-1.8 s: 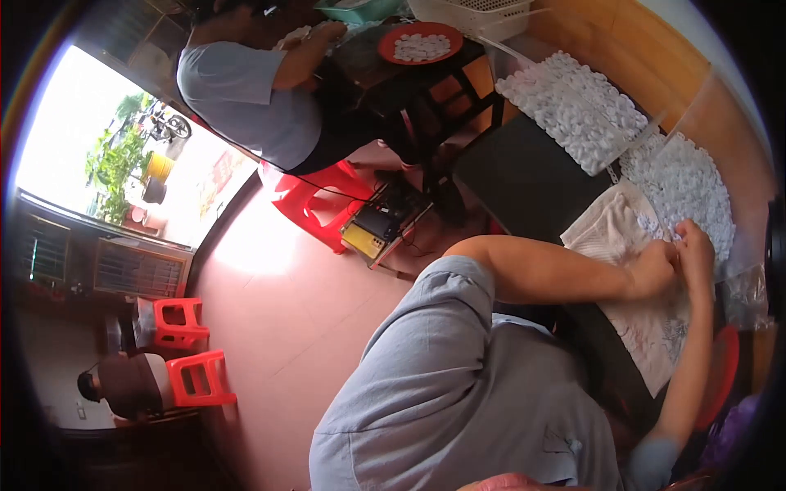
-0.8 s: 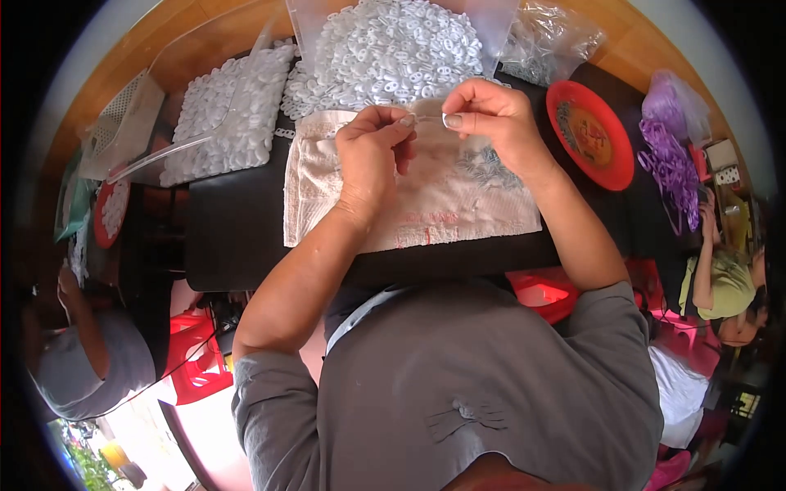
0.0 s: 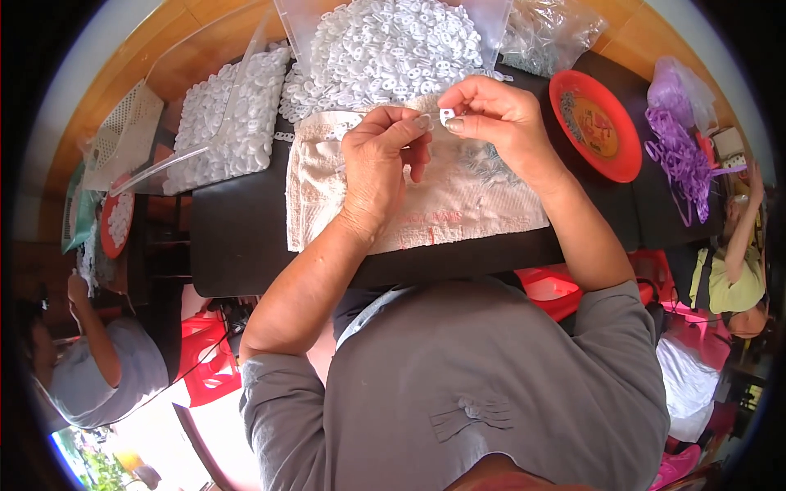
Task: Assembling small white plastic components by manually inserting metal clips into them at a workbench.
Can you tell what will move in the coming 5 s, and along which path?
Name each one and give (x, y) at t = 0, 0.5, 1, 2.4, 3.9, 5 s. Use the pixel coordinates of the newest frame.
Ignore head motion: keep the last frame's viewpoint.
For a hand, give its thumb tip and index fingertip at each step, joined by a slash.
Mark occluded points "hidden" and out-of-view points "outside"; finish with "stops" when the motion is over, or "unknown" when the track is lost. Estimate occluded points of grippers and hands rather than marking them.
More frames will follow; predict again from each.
small white plastic component: (447, 117) (435, 113) (434, 125) (437, 153) hidden hidden
left hand: (421, 119)/(419, 122) (424, 120)/(424, 120) (439, 139)/(427, 116) (446, 163)/(434, 149) (423, 154)/(425, 148) (411, 140)/(405, 128)
right hand: (456, 124)/(444, 108) (449, 115)/(439, 108) (451, 117)/(441, 126) (449, 143)/(447, 159) (457, 103)/(456, 111) (435, 140)/(441, 144)

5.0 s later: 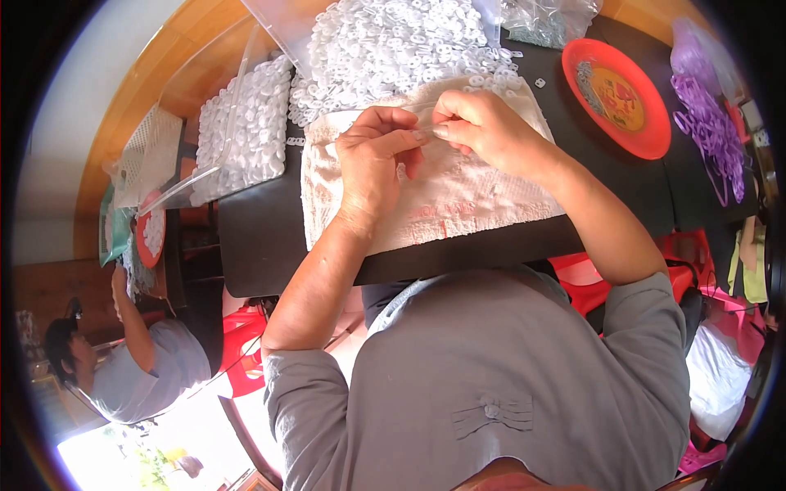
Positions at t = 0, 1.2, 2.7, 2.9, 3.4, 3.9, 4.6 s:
left hand: (416, 133)/(408, 121) (365, 111)/(363, 103) (429, 109)/(432, 102) (424, 109)/(427, 105) (422, 110)/(426, 106) (423, 111)/(425, 103) (426, 116)/(425, 109)
right hand: (441, 130)/(448, 132) (446, 121)/(445, 115) (446, 105)/(443, 109) (444, 109)/(442, 112) (441, 110)/(439, 113) (443, 111)/(442, 115) (446, 112)/(448, 116)

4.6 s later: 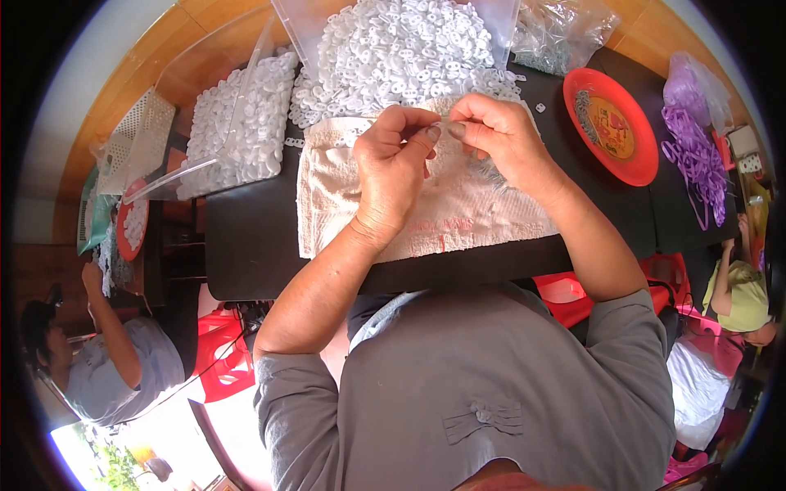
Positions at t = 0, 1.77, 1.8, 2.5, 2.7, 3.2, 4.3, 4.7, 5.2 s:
small white plastic component: (438, 125) (442, 130) (442, 130) (448, 131) (441, 132) hidden (421, 124) (439, 119) (463, 113)
left hand: (435, 130)/(434, 123) (436, 126)/(436, 130) (436, 126)/(436, 130) (443, 133)/(440, 137) (440, 134)/(437, 137) (452, 141)/(448, 142) (383, 107)/(384, 108) (396, 107)/(397, 109) (437, 123)/(435, 127)
right hand: (454, 128)/(455, 133) (457, 128)/(458, 125) (456, 128)/(458, 125) (455, 129)/(458, 134) (449, 130)/(448, 138) (412, 77)/(410, 72) (463, 99)/(461, 96) (435, 121)/(433, 119) (472, 110)/(469, 117)

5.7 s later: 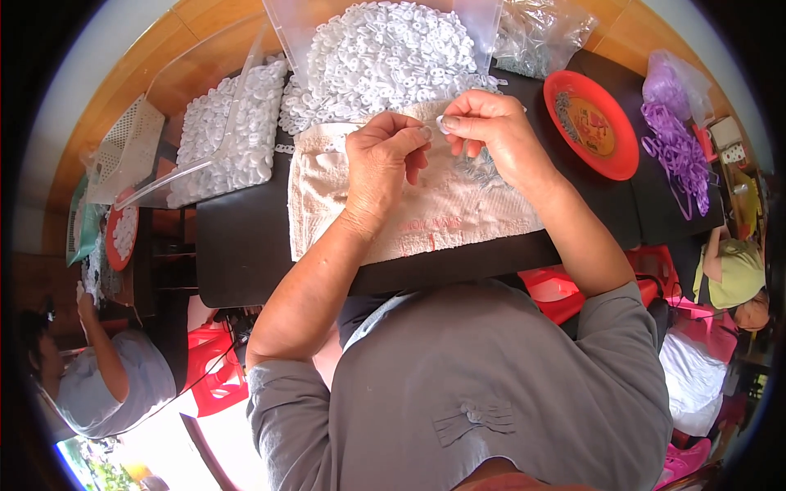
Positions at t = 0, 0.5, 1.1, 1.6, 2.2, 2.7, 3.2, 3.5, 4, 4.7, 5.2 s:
small white plastic component: (442, 123) (439, 128) (442, 136) (441, 140) (439, 148) (351, 102) hidden hidden hidden hidden hidden
left hand: (424, 129)/(422, 132) (424, 130)/(422, 135) (451, 147)/(443, 122) (451, 155)/(440, 132) (452, 163)/(436, 146) (349, 102)/(344, 94) (361, 114)/(351, 107) (466, 207)/(466, 204) (467, 217)/(469, 220) (421, 140)/(423, 146) (418, 139)/(423, 138)
right hand: (448, 122)/(448, 128) (446, 126)/(447, 133) (453, 129)/(453, 142) (450, 130)/(452, 150) (447, 139)/(445, 156) (452, 117)/(451, 126) (473, 108)/(475, 109) (469, 106)/(472, 106) (454, 111)/(454, 109) (443, 129)/(438, 119) (430, 151)/(430, 145)

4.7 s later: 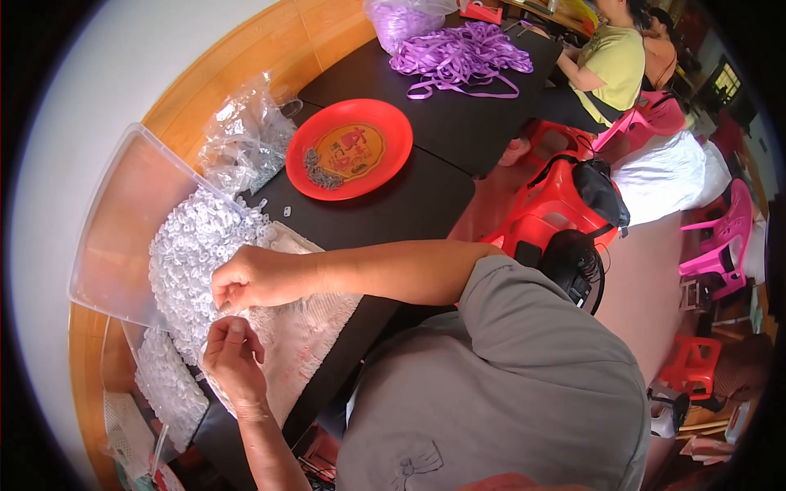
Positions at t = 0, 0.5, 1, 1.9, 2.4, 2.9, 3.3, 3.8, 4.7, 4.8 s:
left hand: (237, 322)/(243, 323) (233, 326)/(241, 315) (240, 331)/(248, 317) (216, 350)/(211, 346) (226, 351)/(222, 346) (223, 327)/(221, 322) (222, 333)/(220, 329) (227, 314)/(229, 314) (236, 311)/(238, 307) (238, 311)/(239, 306)
right hand: (234, 311)/(228, 307) (244, 328)/(240, 325) (248, 324)/(244, 320) (248, 311)/(246, 313) (249, 312)/(246, 312) (249, 312)/(245, 312) (248, 313)/(246, 313) (243, 301)/(244, 304) stops

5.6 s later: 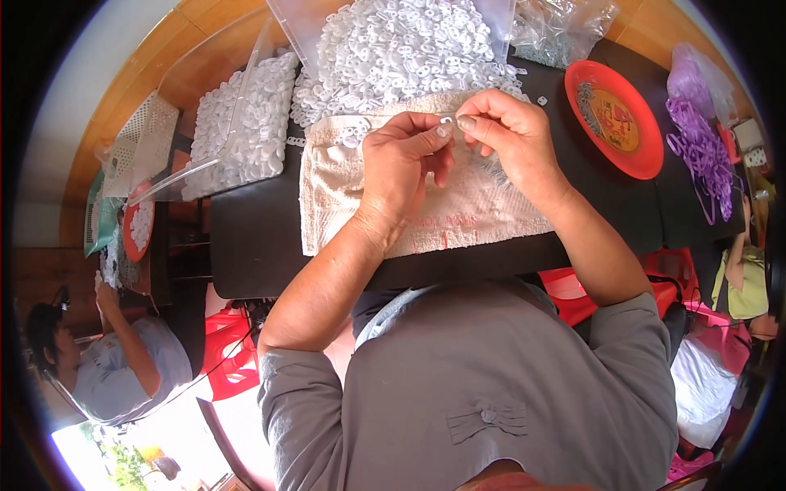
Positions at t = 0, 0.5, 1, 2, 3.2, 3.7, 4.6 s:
left hand: (441, 126)/(443, 125) (441, 126)/(441, 124) (442, 128)/(442, 127) (440, 123)/(446, 129) (434, 127)/(430, 126) (448, 132)/(444, 131) (497, 171)/(497, 167)
right hand: (466, 122)/(462, 122) (464, 121)/(460, 121) (465, 124)/(461, 123) (468, 123)/(467, 118) (468, 113)/(464, 114) (462, 129)/(462, 134) (365, 141)/(368, 127)

